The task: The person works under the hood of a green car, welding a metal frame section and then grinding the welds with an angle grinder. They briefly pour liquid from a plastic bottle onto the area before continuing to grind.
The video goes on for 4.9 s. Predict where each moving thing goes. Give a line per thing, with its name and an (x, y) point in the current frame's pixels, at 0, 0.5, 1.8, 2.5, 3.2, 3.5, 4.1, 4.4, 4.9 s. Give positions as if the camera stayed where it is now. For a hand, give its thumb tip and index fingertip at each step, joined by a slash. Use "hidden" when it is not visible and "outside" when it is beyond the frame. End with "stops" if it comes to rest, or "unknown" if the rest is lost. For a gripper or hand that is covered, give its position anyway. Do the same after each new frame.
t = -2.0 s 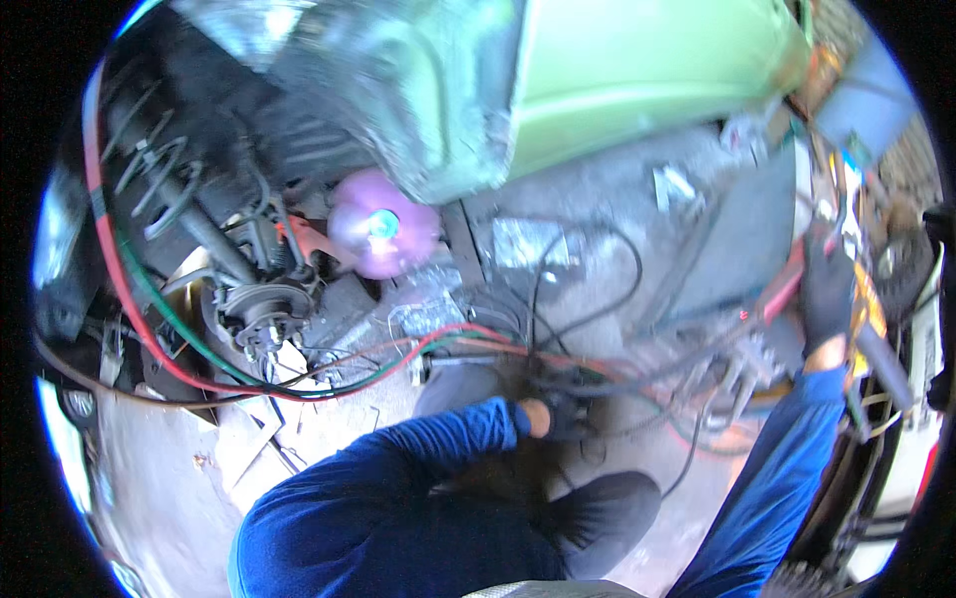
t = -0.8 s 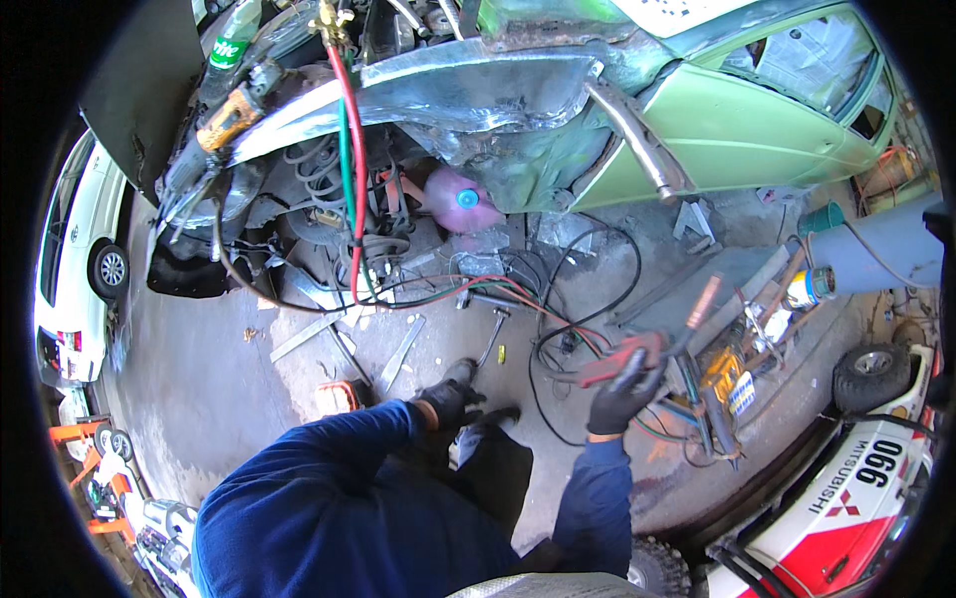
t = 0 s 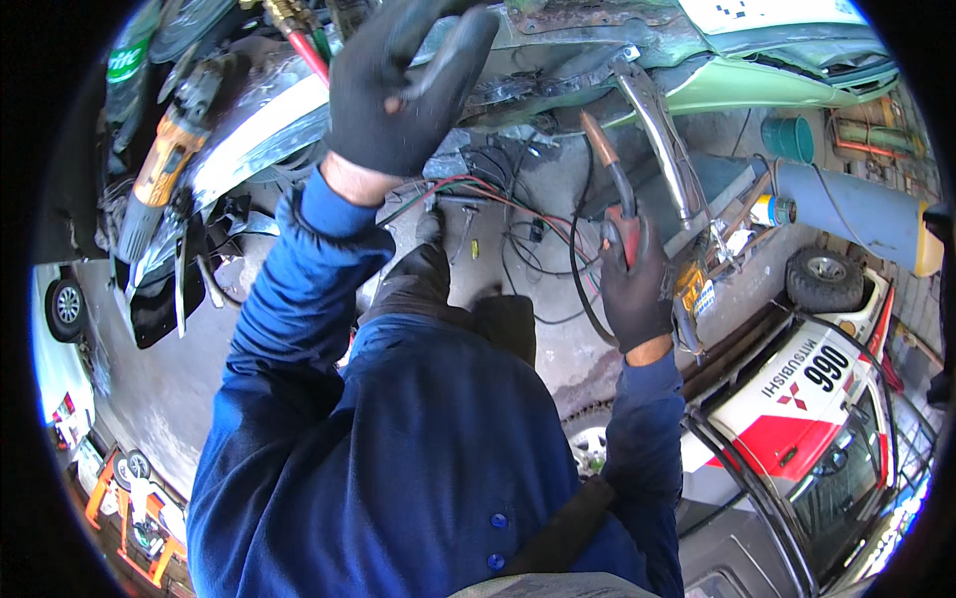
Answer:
MIG welding torch with red handle: (626, 217) (619, 184) (616, 174) (613, 173) (593, 197) (571, 249) (568, 249) (583, 238) (612, 201)
left hand: (478, 31)/outside outside outside outside outside outside outside outside outside
right hand: (611, 245)/(626, 209) (608, 207)/(613, 175) (598, 195)/(611, 165) (597, 198)/(611, 177) (580, 224)/(600, 195) (560, 272)/(578, 240) (559, 274)/(575, 239) (570, 262)/(588, 231) (594, 220)/(606, 193)

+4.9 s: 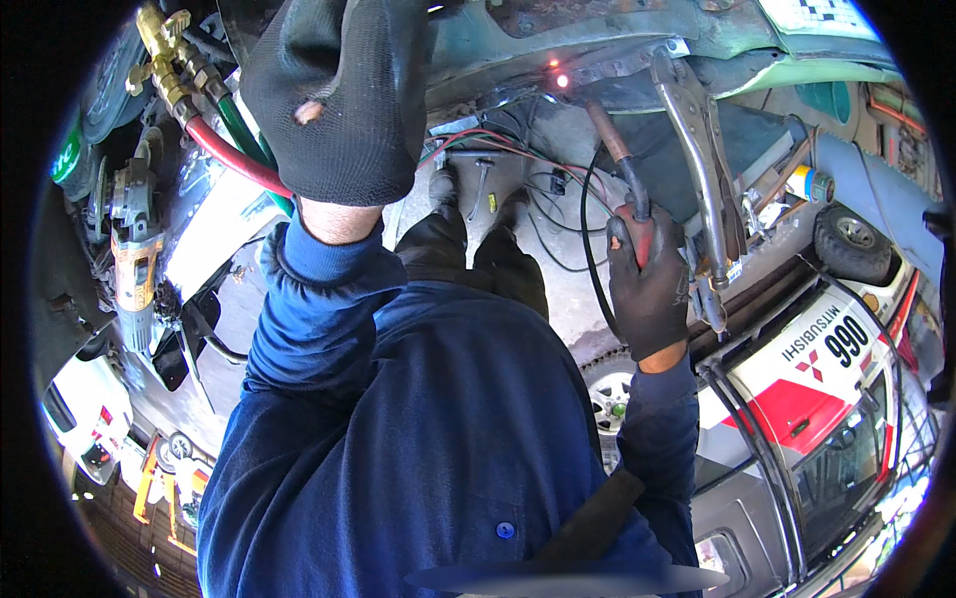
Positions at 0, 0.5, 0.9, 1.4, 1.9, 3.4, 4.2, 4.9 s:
MIG welding torch with red handle: (639, 215) (642, 201) (644, 196) (656, 195) (659, 198) (646, 191) (615, 258) (639, 232)
left hand: outside outside outside (348, 100)/(305, 67) (361, 109)/(318, 64) (383, 20)/outside (396, 12)/outside (370, 1)/outside
right hand: (617, 238)/(632, 204) (619, 222)/(628, 193) (623, 221)/(627, 193) (631, 226)/(633, 201) (632, 230)/(642, 207) (612, 214)/(636, 194) (600, 270)/(611, 254) (615, 251)/(632, 226)

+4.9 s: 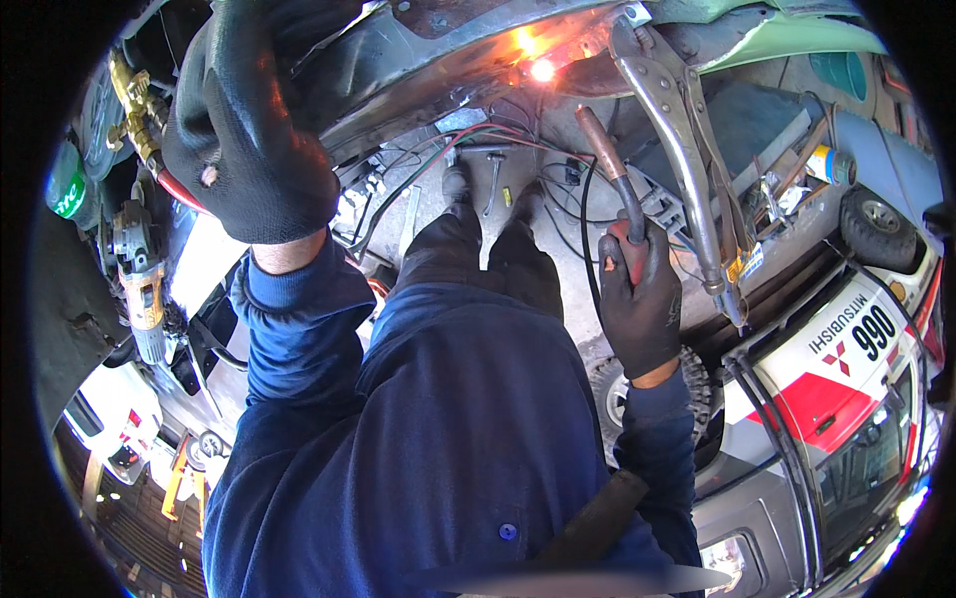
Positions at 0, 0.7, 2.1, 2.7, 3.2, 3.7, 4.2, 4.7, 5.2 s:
MIG welding torch with red handle: (633, 227) (640, 188) (639, 180) (620, 197) (599, 265) (641, 215) (639, 189) stops
left hand: (290, 36)/outside (299, 66)/(260, 22) (313, 95)/(276, 42) (303, 47)/outside outside outside outside outside (320, 47)/outside
right hand: (607, 249)/(626, 221) (612, 215)/(626, 190) (607, 205)/(627, 179) (599, 221)/(627, 180) (582, 286)/(600, 255) (615, 242)/(634, 207) (613, 206)/(624, 182) (614, 207)/(621, 180) (606, 211)/(627, 173)

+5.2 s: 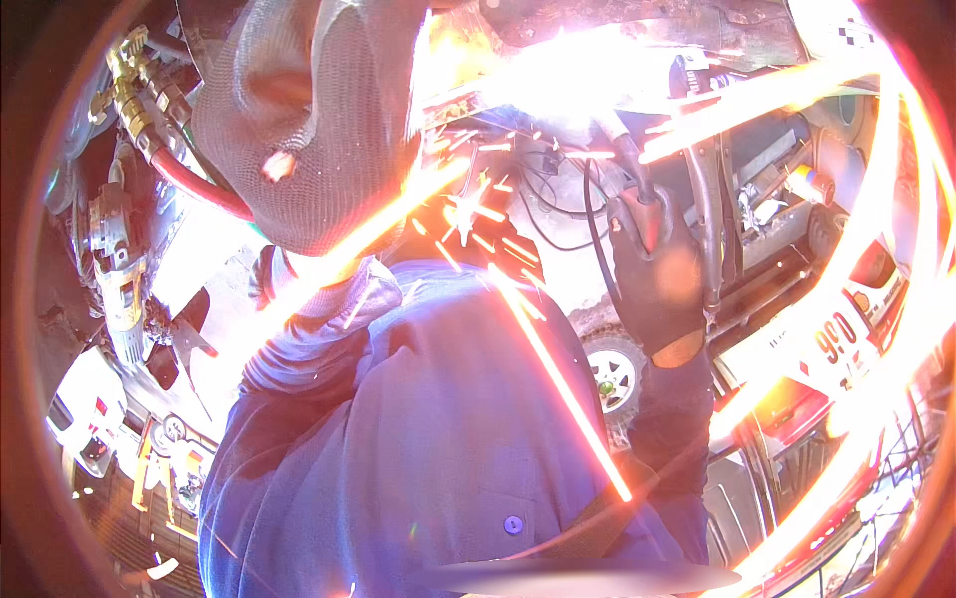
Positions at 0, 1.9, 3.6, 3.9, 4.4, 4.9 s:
MIG welding torch with red handle: (644, 197) (617, 252) (653, 213) stops
left hand: (413, 29)/outside outside outside outside outside outside
right hand: (615, 222)/(636, 186) (600, 272)/(618, 246) (624, 241)/(638, 209) (622, 238)/(639, 202) (625, 228)/(641, 199) (622, 227)/(647, 191)

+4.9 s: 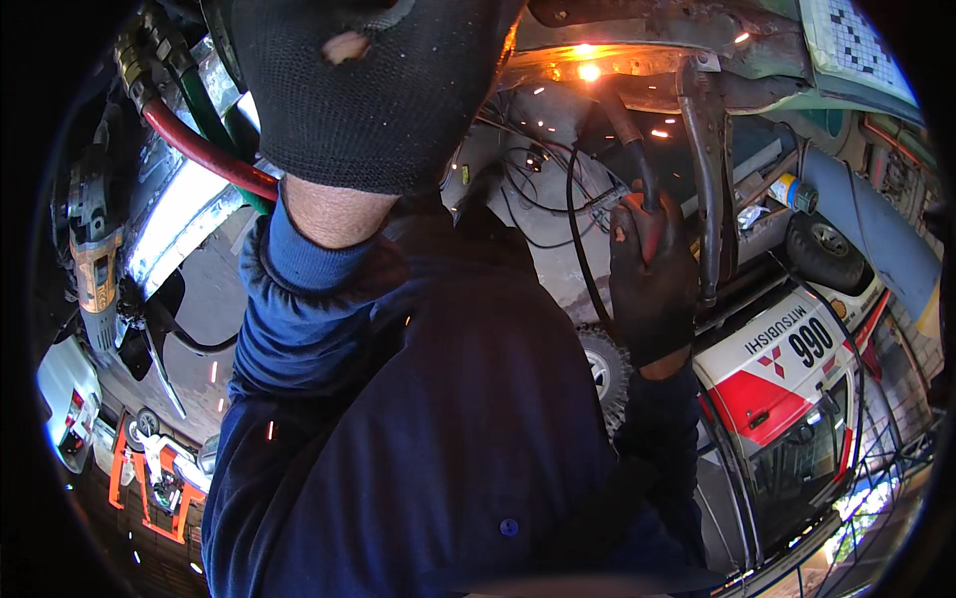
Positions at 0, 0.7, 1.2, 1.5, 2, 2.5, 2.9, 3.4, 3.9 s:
MIG welding torch with red handle: (648, 203) (648, 205) (646, 201) (646, 202) (644, 229) (616, 250) (597, 278) (599, 275) (592, 281)
right hand: (619, 220)/(644, 187) (621, 224)/(637, 196) (614, 226)/(646, 191) (614, 218)/(644, 181) (619, 246)/(636, 208) (596, 272)/(616, 235) (584, 285)/(591, 276) (583, 287)/(587, 280) (572, 289)/(577, 285)

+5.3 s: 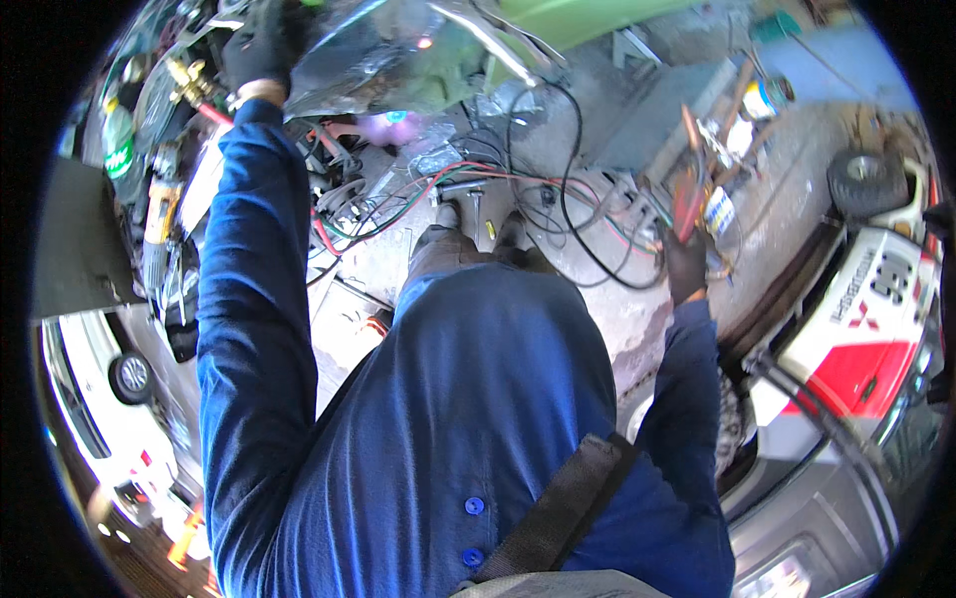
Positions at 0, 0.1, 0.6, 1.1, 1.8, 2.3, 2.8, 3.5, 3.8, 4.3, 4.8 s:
MIG welding torch with red handle: (689, 191) (676, 190) (648, 144) (647, 155) (640, 152) (635, 151) stops
left hand: (292, 13)/(291, 0) (274, 3)/(291, 9) (271, 2)/(289, 7) (263, 5)/(286, 8) outside/(299, 3) outside/(317, 8) (318, 29)/(327, 12) (228, 401)/(223, 369) outside (155, 575)/(144, 579) (180, 186)/(172, 167)
right hand: (659, 227)/(666, 220) (657, 226)/(667, 218) (649, 180)/(664, 154) (647, 182)/(656, 158) (644, 181)/(657, 159) (636, 199)/(657, 171) (568, 210)/(607, 175) (222, 153)/(220, 85) unknown

